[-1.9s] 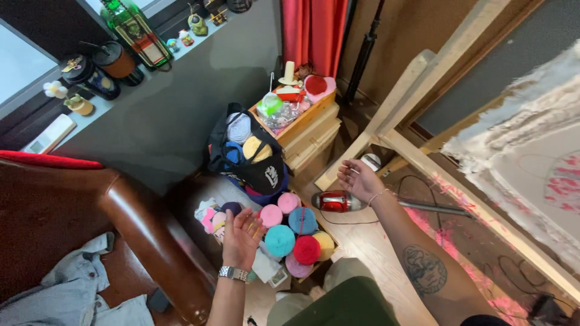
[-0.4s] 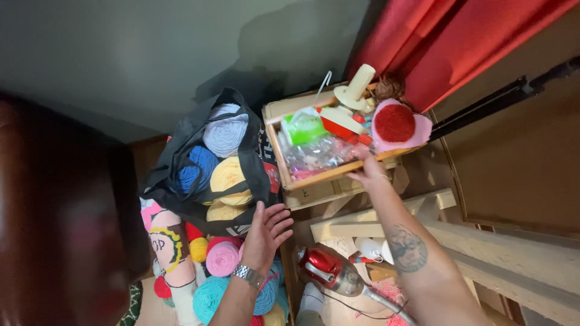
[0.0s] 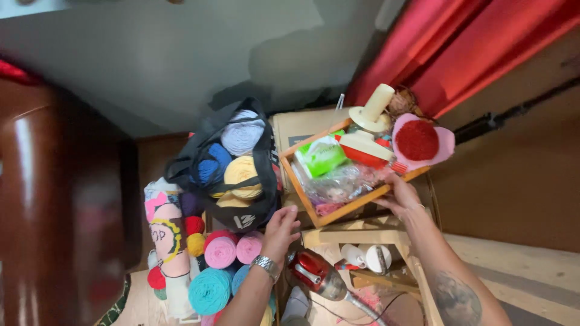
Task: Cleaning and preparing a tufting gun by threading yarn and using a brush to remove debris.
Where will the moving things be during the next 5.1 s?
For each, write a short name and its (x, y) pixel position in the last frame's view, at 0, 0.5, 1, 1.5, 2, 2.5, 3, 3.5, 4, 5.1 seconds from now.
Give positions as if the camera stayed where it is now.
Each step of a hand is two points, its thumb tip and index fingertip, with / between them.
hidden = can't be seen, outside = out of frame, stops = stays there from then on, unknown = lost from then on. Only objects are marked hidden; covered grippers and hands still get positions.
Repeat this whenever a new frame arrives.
wooden tray of craft supplies: (355, 165) (271, 207) (12, 282) (13, 263) (11, 242) outside stops
cardboard tufting gun box: (304, 127) (304, 127) (304, 127) (304, 127) (304, 127) (304, 127) (304, 127) (319, 162) (318, 167) (328, 168)
left hand: (293, 210)/(295, 210) (173, 265)/(160, 237) outside outside outside outside (136, 275)/(130, 262) (302, 219)/(296, 209) (299, 213)/(278, 209) (299, 202)/(283, 204)
right hand: (387, 178)/(382, 179) (337, 184)/(335, 180) (74, 235)/(80, 222) (46, 229)/(70, 205) (39, 221)/(90, 188) (57, 216)/(114, 186) (308, 167)/(300, 170) (374, 189)/(372, 192) (378, 178)/(369, 183) (391, 188)/(384, 187)

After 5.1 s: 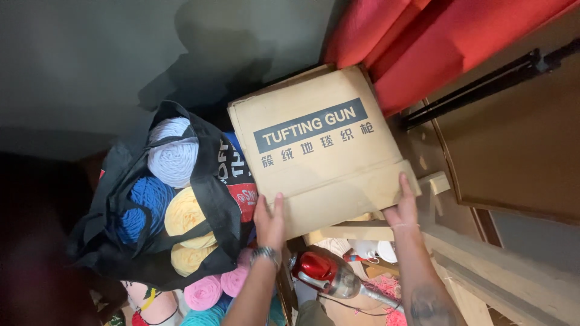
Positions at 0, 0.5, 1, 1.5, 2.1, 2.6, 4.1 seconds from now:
cardboard tufting gun box: (317, 149) (320, 167) (313, 176) (317, 155) (361, 210) outside hidden
blue-handled tufting gun with cord: hidden (325, 152) (325, 152) (313, 144) (386, 214) hidden hidden
left hand: (279, 195)/(260, 195) (233, 164)/(223, 139) (219, 167)/(218, 132) (225, 156)/(228, 127) (250, 269)/(269, 233) unknown
right hand: (403, 174)/(393, 169) (451, 89)/(446, 76) (363, 189)/(356, 194) (337, 182)/(330, 182) (365, 220)/(357, 214) (454, 287)/(443, 276) outside

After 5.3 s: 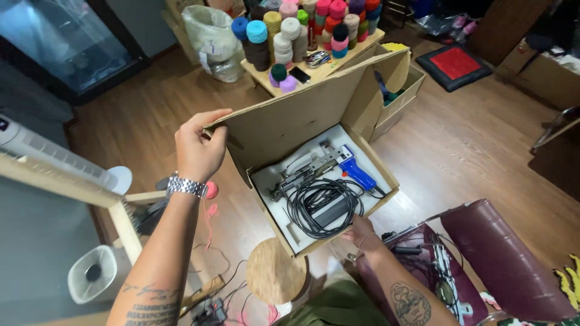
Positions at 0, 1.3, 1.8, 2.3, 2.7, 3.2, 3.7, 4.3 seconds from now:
cardboard tufting gun box: (317, 172) outside (520, 190) (350, 284) (324, 307) outside (312, 325) (312, 325)
blue-handled tufting gun with cord: (322, 168) (510, 201) (441, 251) (320, 290) (309, 302) (307, 307) (300, 303) (297, 304)
left hand: (221, 125)/(227, 110) (572, 32)/outside outside (432, 285)/(434, 297) (380, 325)/outside outside (325, 274)/(333, 283) (311, 265)/(327, 278)
right hand: (349, 211)/(344, 213) (451, 242)/(450, 240) (373, 237)/(373, 233) (296, 247)/(299, 249) (292, 262)/(294, 262) (295, 263)/(295, 258) (281, 291)/(276, 296) (284, 292)/(272, 299)

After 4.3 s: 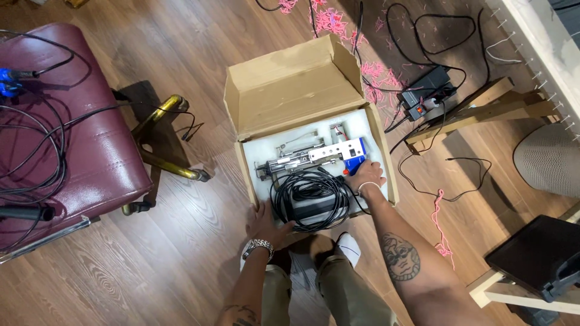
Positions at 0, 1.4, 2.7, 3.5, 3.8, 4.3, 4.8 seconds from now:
blue-handled tufting gun with cord: (322, 156) (362, 159) hidden hidden hidden hidden hidden
left hand: (295, 224)/(268, 197) (285, 208)/(285, 211) unknown
right hand: (345, 177)/(365, 165) (390, 194)/(401, 180) unknown

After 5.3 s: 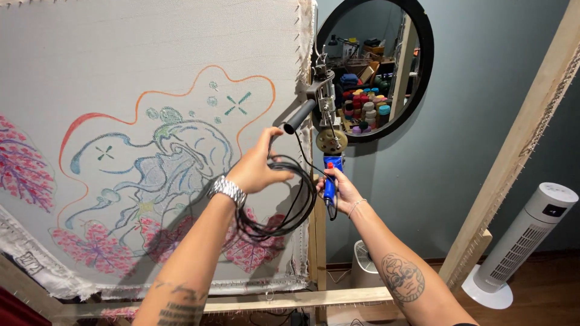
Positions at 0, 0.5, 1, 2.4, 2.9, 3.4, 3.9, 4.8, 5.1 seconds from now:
blue-handled tufting gun with cord: (328, 122) (313, 134) (313, 134) (313, 134) hidden hidden hidden hidden hidden
left hand: (295, 177)/(282, 133) (286, 208)/(293, 199) (308, 87)/(302, 71) (209, 255)/(215, 266) outside outside outside outside outside
right hand: (326, 169)/(328, 177) (342, 156)/(346, 143) (322, 91)/(314, 87) (230, 246)/(229, 249) outside outside outside outside outside

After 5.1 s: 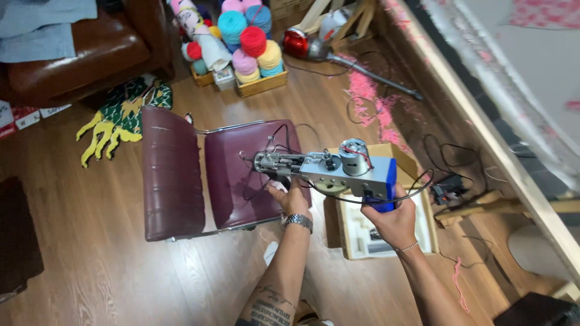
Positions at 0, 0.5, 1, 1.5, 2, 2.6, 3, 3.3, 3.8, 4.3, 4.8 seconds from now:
blue-handled tufting gun with cord: (331, 170) (410, 225) (400, 219) (408, 234) (385, 236) (382, 263) (385, 265) (396, 272) (432, 293) outside outside
left hand: (297, 174)/(270, 183) (328, 233)/(304, 207) (334, 275)/(338, 274) (309, 246)/(291, 212) (332, 214)/(328, 206) (342, 208)/(342, 208) (351, 213)/(348, 213) (364, 216)/(367, 212) (411, 253)/(386, 247) (423, 315)/(415, 298) outside
right hand: (363, 204)/(373, 192) (433, 264)/(449, 253) (415, 264)/(427, 263) (422, 276)/(443, 269) (416, 315)/(444, 287) outside/(417, 319) (385, 310)/(392, 294) (384, 303)/(394, 287) outside outside outside

